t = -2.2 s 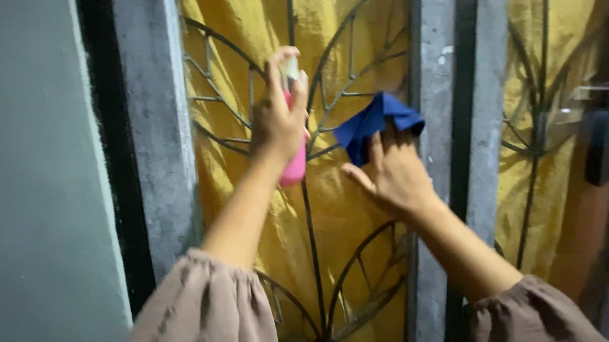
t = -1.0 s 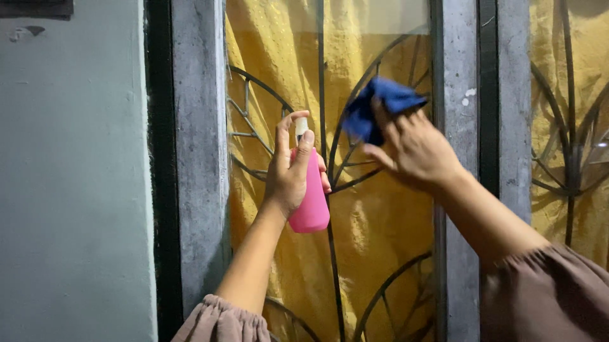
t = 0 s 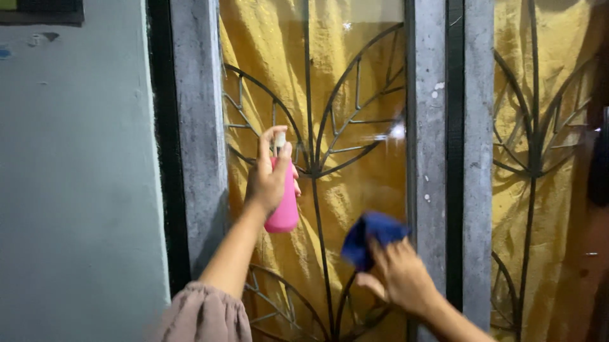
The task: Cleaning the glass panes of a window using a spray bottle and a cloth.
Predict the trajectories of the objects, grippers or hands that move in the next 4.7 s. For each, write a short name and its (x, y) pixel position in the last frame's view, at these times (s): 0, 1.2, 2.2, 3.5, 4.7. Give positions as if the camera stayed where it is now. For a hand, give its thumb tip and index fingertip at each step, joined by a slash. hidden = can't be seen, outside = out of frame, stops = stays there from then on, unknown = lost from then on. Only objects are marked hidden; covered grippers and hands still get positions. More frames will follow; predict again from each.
pink spray bottle: (282, 192) (272, 221) (251, 229) (261, 265) outside
dark blue cloth: (373, 237) (311, 180) (347, 255) (372, 245) outside
left hand: (288, 147)/(284, 130) (280, 176)/(277, 159) (249, 189)/(247, 171) (252, 235)/(243, 216) (324, 308)/(320, 282)
right hand: (357, 281)/(372, 236) (319, 214)/(297, 182) (352, 281)/(349, 270) (348, 270)/(363, 254) outside

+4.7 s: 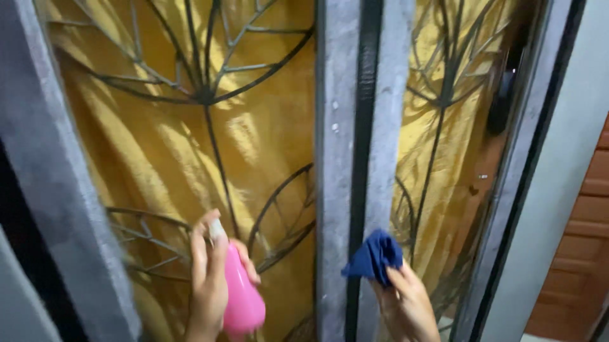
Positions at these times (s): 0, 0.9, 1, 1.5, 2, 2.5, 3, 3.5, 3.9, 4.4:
pink spray bottle: (236, 283) outside outside (398, 301) (402, 284) (403, 287) (409, 298) (420, 294) (421, 249) (420, 224)
dark blue cloth: (376, 257) (459, 292) (461, 298) (467, 261) (442, 256) (435, 256) (431, 254) (429, 256) (501, 180) (425, 171)
left hand: (219, 238)/(217, 215) (354, 293)/(345, 266) (357, 301)/(347, 273) (386, 253)/(372, 234) (383, 244)/(371, 231) (387, 248)/(376, 238) (387, 261)/(376, 250) (400, 257)/(388, 246) (408, 215)/(392, 203) (410, 192)/(393, 178)
right hand: (391, 266)/(384, 245) (485, 295)/(466, 275) (489, 302)/(469, 281) (491, 258)/(466, 243) (460, 251)/(438, 242) (453, 250)/(434, 245) (449, 248)/(432, 242) (446, 248)/(430, 242) (490, 195)/(497, 181) (409, 202)/(401, 183)

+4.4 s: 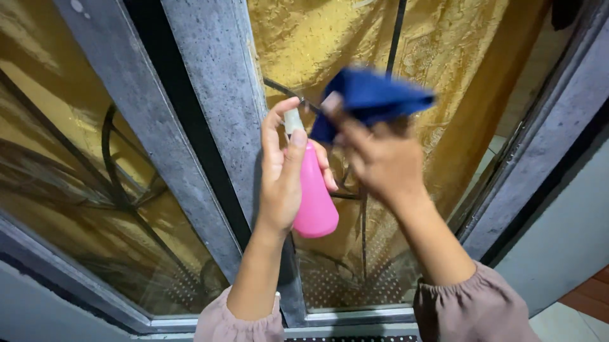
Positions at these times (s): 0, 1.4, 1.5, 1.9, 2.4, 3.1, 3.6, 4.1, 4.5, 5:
pink spray bottle: (309, 182) (309, 204) (310, 204) (309, 203) (308, 203) (309, 199) (308, 192) (310, 145) (312, 140) (317, 136)
dark blue cloth: (371, 100) (373, 176) (368, 182) (422, 146) (476, 165) (455, 149) (436, 111) (438, 58) (428, 96) (417, 132)
left hand: (298, 132)/(295, 104) (302, 162)/(292, 139) (303, 164)/(293, 140) (302, 161)/(295, 136) (303, 162)/(298, 136) (306, 158)/(299, 132) (309, 147)/(301, 121) (333, 107)/(319, 72) (327, 101)/(314, 63) (333, 96)/(322, 59)
right hand: (336, 146)/(319, 114) (360, 204)/(354, 178) (357, 213)/(341, 183) (386, 184)/(397, 158) (431, 182)/(452, 158) (406, 172)/(438, 142) (387, 144)/(409, 112) (382, 101)/(398, 57) (381, 132)/(397, 90) (413, 157)/(410, 148)

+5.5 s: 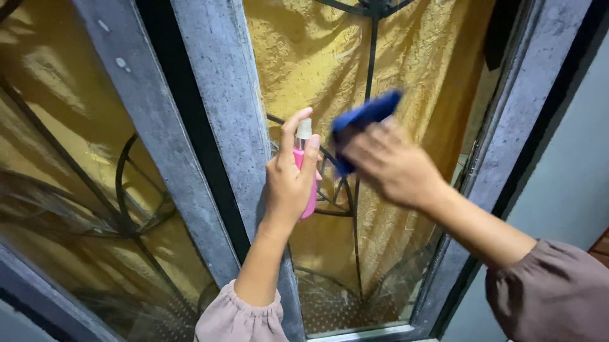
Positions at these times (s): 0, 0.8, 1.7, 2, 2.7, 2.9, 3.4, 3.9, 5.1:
pink spray bottle: (304, 175) (282, 194) (288, 220) (292, 254) (302, 277) (304, 278) (305, 277) (305, 270) (308, 253)
dark blue cloth: (362, 123) (311, 167) (408, 85) (372, 185) (396, 235) (367, 245) (357, 235) (362, 219) (364, 210)
left hand: (316, 140)/(305, 111) (273, 154)/(260, 126) (281, 184)/(271, 160) (284, 218)/(273, 196) (303, 243)/(296, 222) (304, 242)/(298, 221) (307, 239)/(300, 218) (305, 235)/(300, 217) (311, 214)/(305, 195)
right hand: (360, 163)/(360, 142) (334, 193)/(303, 183) (374, 137)/(371, 97) (374, 209)/(356, 189) (366, 248)/(379, 224) (348, 266)/(347, 243) (343, 268)/(339, 238) (338, 248)/(340, 214) (335, 230)/(347, 203)

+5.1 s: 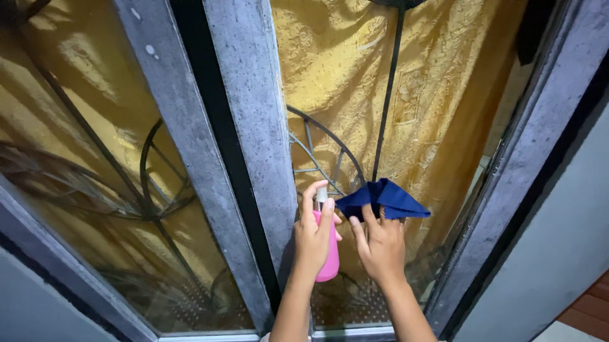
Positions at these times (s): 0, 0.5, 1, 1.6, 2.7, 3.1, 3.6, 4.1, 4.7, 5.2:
pink spray bottle: (325, 239) (326, 241) (326, 236) (315, 209) (318, 210) stops
dark blue cloth: (383, 200) (387, 203) (424, 163) (436, 171) (448, 178) (389, 200) (465, 181) (481, 176) (460, 209) (448, 199)
left hand: (330, 201)/(324, 183) (330, 203)/(324, 184) (331, 198)/(325, 180) (318, 176)/(298, 149) (320, 177)/(307, 150) stops
right hand: (352, 219)/(365, 193) (358, 223)/(374, 199) (389, 181)/(408, 158) (403, 185)/(424, 165) (419, 185)/(445, 157) (362, 220)/(370, 197) (435, 191)/(448, 180) (440, 180)/(447, 184) (421, 213)/(444, 206) (409, 209)/(420, 210)

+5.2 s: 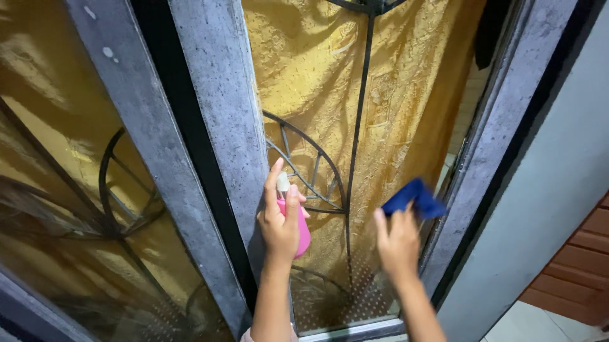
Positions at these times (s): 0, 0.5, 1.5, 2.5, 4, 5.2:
dark blue cloth: (414, 200) (384, 231) (387, 241) (361, 257) (351, 298) (361, 286)
right hand: (379, 213)/(389, 213) (449, 228)/(397, 208) (408, 233)/(389, 216) (376, 287)/(362, 242) (383, 275)/(344, 275) (373, 273)/(349, 270)

